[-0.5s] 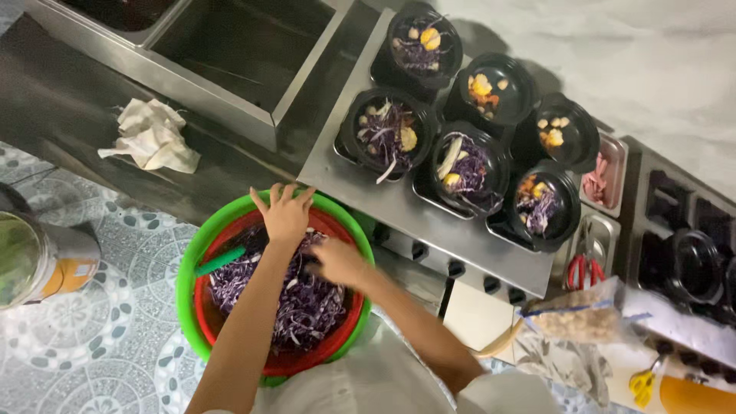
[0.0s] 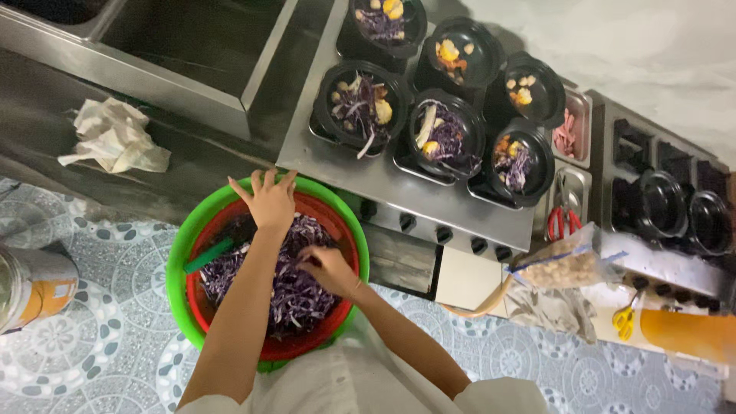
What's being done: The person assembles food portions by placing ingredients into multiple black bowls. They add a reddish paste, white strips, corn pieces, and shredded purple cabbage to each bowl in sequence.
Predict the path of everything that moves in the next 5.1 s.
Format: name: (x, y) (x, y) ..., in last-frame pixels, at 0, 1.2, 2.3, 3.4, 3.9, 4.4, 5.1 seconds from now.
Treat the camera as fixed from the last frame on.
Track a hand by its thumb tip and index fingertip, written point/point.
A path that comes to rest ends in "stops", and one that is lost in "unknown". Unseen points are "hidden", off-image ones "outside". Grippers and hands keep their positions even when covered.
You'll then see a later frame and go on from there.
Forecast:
green basin with red colander of shredded cabbage: (268, 271) (265, 270) (241, 247) (258, 266) (312, 279) (303, 288) (299, 254)
handful of shredded purple cabbage: hidden (330, 243) (459, 65) (467, 62) stops
handful of shredded purple cabbage: hidden hidden hidden hidden hidden (381, 264) (538, 75)
left hand: (293, 178)/(295, 165) (292, 178)/(291, 166) (258, 195)/(241, 200) (285, 181)/(274, 157) (304, 192)/(286, 178) (288, 204)/(269, 191) (263, 223)/(243, 219)
right hand: (296, 265)/(298, 254) (327, 236)/(325, 230) (471, 40)/(470, 38) (297, 291)/(288, 259) (351, 240)/(356, 234) (367, 233)/(359, 231) (533, 60)/(531, 56)

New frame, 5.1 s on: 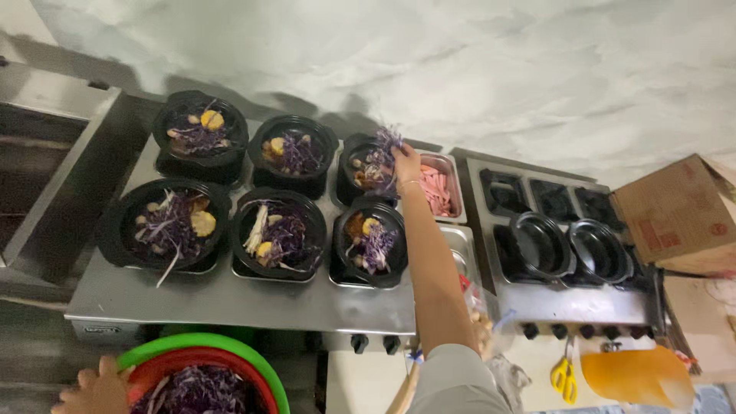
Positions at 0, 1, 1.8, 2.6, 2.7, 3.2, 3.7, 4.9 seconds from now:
green basin with red colander of shredded cabbage: (190, 389) outside outside outside outside outside (671, 332) outside
handful of shredded purple cabbage: (385, 152) (372, 176) (372, 176) hidden hidden hidden hidden hidden
left hand: (136, 363)/(108, 365) (147, 342)/(125, 339) (259, 352)/(237, 341) outside/(503, 394) outside/(536, 391) (621, 350)/(616, 339) (599, 282)/(595, 266) outside
right hand: (387, 136)/(386, 133) (357, 216)/(344, 230) outside outside outside outside (670, 349)/(667, 348) (691, 372)/(694, 362)

